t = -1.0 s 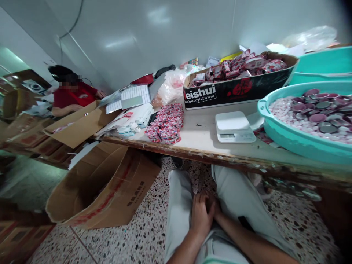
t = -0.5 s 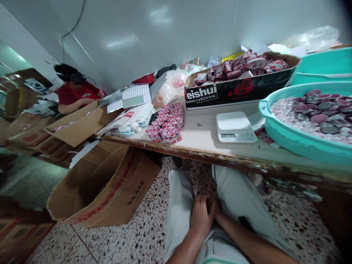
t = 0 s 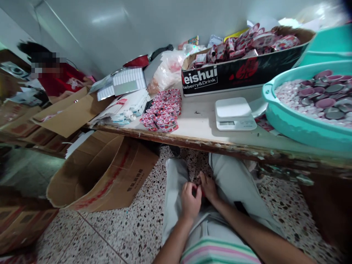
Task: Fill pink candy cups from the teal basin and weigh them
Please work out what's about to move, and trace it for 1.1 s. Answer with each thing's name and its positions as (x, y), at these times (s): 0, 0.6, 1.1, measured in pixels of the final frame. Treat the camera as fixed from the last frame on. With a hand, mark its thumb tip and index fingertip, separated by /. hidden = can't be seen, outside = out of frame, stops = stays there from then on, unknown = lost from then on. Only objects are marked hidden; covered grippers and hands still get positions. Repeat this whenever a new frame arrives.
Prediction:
left hand: (198, 187)/(198, 190) (206, 192)/(206, 184) (206, 194)/(208, 189)

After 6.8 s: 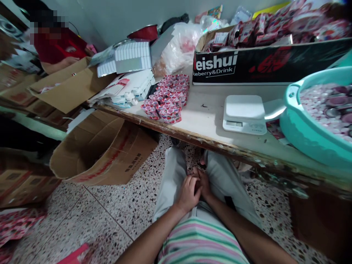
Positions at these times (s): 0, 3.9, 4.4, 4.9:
left hand: (201, 188)/(202, 183) (295, 41)/(295, 38) (289, 22)/(292, 21) (273, 48)/(257, 42)

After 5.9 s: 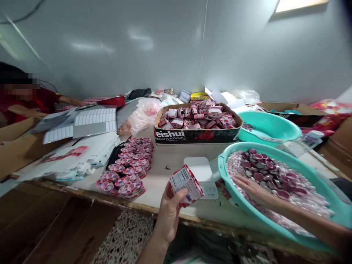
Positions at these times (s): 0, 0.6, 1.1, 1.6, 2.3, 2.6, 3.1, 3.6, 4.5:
pink candy cup: (186, 186) (223, 156) (243, 163) (254, 172) (253, 175) (253, 175) (256, 174) (255, 173) (257, 171)
handful of pale pink candies: hidden hidden (279, 167) (271, 160) (267, 162) (268, 163) (270, 163) (266, 161) hidden
left hand: (185, 188)/(180, 176) (224, 152)/(215, 149) (248, 166)/(238, 153) (259, 182)/(255, 166) (257, 183)/(252, 167) (257, 183)/(251, 167) (262, 183)/(254, 167) (261, 182)/(253, 165) (264, 179)/(254, 165)

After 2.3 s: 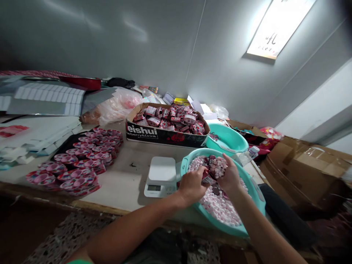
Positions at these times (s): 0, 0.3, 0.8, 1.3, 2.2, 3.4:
pink candy cup: (207, 178) (206, 178) (209, 177) (209, 177) (208, 174) (165, 160)
left hand: (208, 185)/(207, 171) (208, 185)/(207, 171) (211, 185)/(209, 171) (211, 185)/(209, 170) (212, 181)/(207, 169) (167, 167)/(162, 153)
right hand: (221, 154)/(218, 157) (222, 154)/(219, 158) (221, 153)/(221, 160) (219, 152)/(219, 159) (244, 149)/(238, 156) (225, 167)/(223, 174)

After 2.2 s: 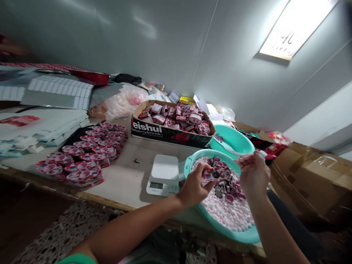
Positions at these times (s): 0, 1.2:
pink candy cup: (213, 175) (168, 158)
left hand: (217, 183)/(213, 170) (170, 165)/(166, 151)
right hand: (253, 153)/(246, 159) (231, 170)/(228, 177)

